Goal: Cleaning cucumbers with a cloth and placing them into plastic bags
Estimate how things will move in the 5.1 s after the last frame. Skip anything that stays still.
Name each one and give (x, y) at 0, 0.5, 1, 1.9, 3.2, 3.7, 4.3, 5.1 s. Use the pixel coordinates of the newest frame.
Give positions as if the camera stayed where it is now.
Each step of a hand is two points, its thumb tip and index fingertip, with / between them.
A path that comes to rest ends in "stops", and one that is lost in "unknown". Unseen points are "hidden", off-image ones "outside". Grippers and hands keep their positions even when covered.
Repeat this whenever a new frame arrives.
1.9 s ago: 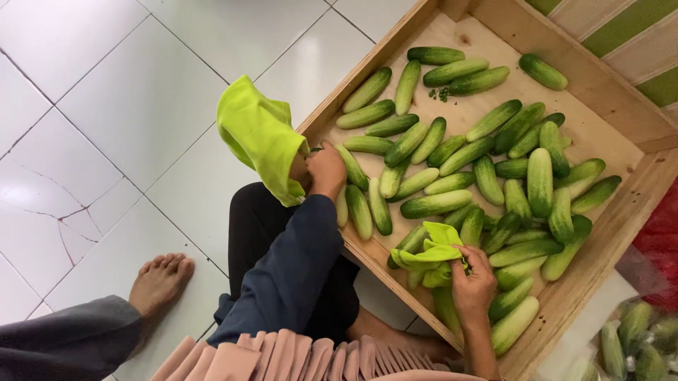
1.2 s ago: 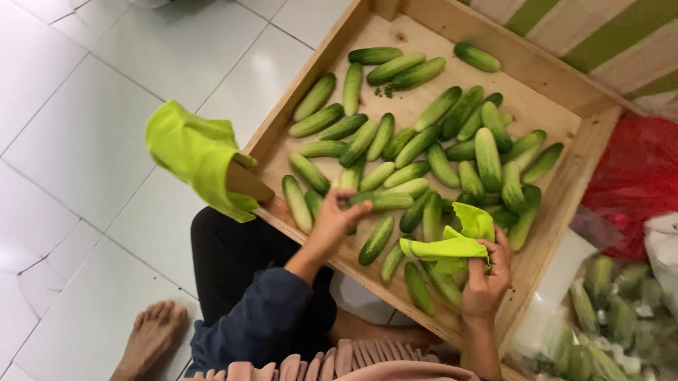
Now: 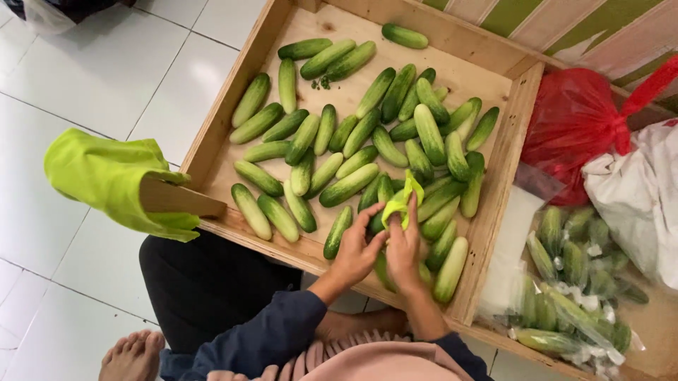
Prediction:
small lime-green cloth: (404, 200) (418, 199) (403, 197) (394, 196) (396, 191) (416, 198) (416, 228) (433, 233)
green cucumber with pale end: (380, 222) (396, 232) (382, 235) (374, 231) (375, 234) (395, 244) (387, 244) (385, 246)
left hand: (389, 234)/(385, 206) (397, 248)/(404, 219) (383, 210)/(390, 217) (370, 204)/(384, 209) (381, 212)/(388, 212) (396, 229)/(406, 226) (394, 235)/(401, 227) (391, 239)/(397, 242)
right hand: (398, 212)/(417, 191) (418, 204)/(429, 191) (393, 216)/(409, 189) (380, 214)/(403, 180) (385, 205)/(413, 176) (419, 198)/(404, 195) (401, 208)/(390, 208) (394, 219)/(388, 218)

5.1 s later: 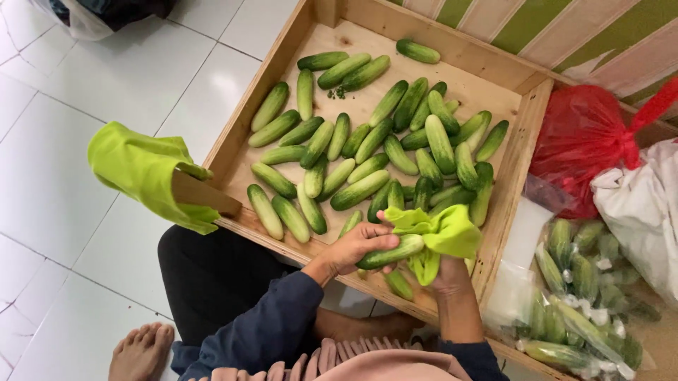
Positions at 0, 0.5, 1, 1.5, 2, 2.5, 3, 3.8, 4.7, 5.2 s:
small lime-green cloth: (439, 235) (440, 235) (392, 226) (460, 227) (391, 208) (378, 223) (390, 208) (392, 211) (407, 210) (386, 206)
green cucumber with pale end: (391, 251) (396, 257) (388, 249) (357, 214) (380, 237) (379, 240) (379, 244) (382, 241) (386, 244) (378, 253)
left hand: (397, 241)/(403, 244) (404, 246)/(407, 248) (400, 235)/(400, 224) (359, 195)/(367, 188) (378, 212)/(393, 212) (368, 196)/(393, 192) (362, 187)/(394, 189) (379, 200)/(392, 192) (383, 214)/(389, 198) (363, 201)/(384, 193)
right hand: (401, 220)/(394, 219) (399, 220)/(397, 230) (410, 215)/(408, 231) (450, 231)/(462, 215) (375, 218)/(374, 195) (365, 225)/(384, 201) (376, 216)/(379, 182) (382, 214)/(387, 192) (398, 201)/(403, 183) (366, 217)/(372, 188)

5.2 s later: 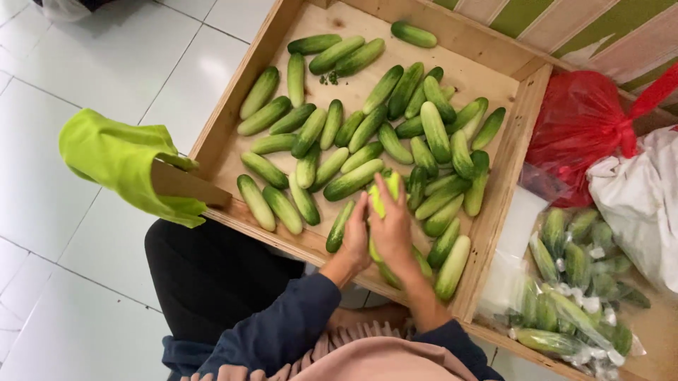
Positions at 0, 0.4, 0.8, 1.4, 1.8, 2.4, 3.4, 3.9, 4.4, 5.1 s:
small lime-green cloth: (385, 194) (402, 192) (364, 212) (390, 192) (435, 199) (373, 203) (390, 211) (384, 210) (387, 210) (394, 216)
green cucumber with pale end: (376, 241) (388, 231) (384, 236) (379, 242) (380, 227) hidden (389, 241) (388, 239) (385, 238) (386, 233)
left hand: (361, 189)/(382, 181) (365, 192)/(377, 183) (369, 202)/(383, 200) (376, 202)/(387, 198) (365, 198)/(383, 197) (363, 190)/(389, 192) (397, 254)/(400, 232) (387, 257)/(391, 232) (390, 252)/(393, 230) (382, 245)/(393, 205)
right hand: (364, 206)/(370, 176) (396, 186)/(398, 163) (361, 213)/(359, 188) (377, 194)/(379, 176) (445, 184)/(436, 175) (362, 210)/(364, 189) (389, 199)/(384, 183) (376, 203)/(368, 188) (383, 204)/(379, 186) (399, 201)/(403, 185)

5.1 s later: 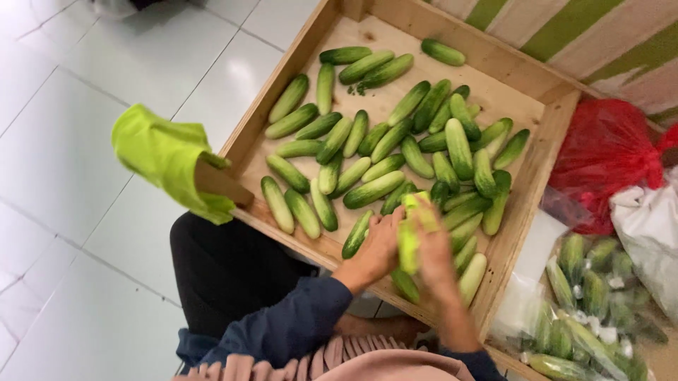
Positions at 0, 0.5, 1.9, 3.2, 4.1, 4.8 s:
small lime-green cloth: (413, 225) (423, 217) (391, 214) (395, 212) (432, 227) (401, 207)
green cucumber with pale end: (403, 242) (405, 239) (379, 249) (381, 250) (391, 223) (387, 241)
left hand: (398, 253)/(412, 215) (415, 242)/(411, 220) (375, 204)/(399, 211) (374, 204)/(395, 209) (394, 204)/(402, 190) (393, 210)/(404, 210)
right hand: (419, 211)/(423, 195) (423, 209)/(427, 203) (378, 219)/(383, 193) (376, 220)/(378, 197) (445, 212)/(433, 200) (389, 224)/(404, 196)

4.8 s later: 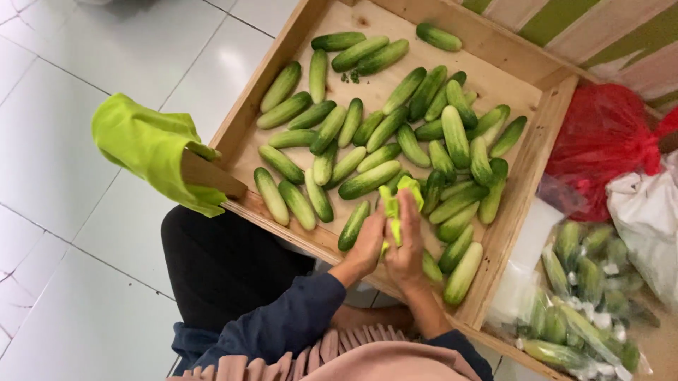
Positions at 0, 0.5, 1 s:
small lime-green cloth: (399, 204) (452, 229) (436, 237)
green cucumber with pale end: (386, 238) (413, 243) (409, 242)
left hand: (391, 207)/(402, 207) (428, 264)/(421, 229) (419, 261)/(412, 241)
right hand: (387, 221)/(402, 193) (464, 224)/(457, 226) (451, 224)/(427, 216)

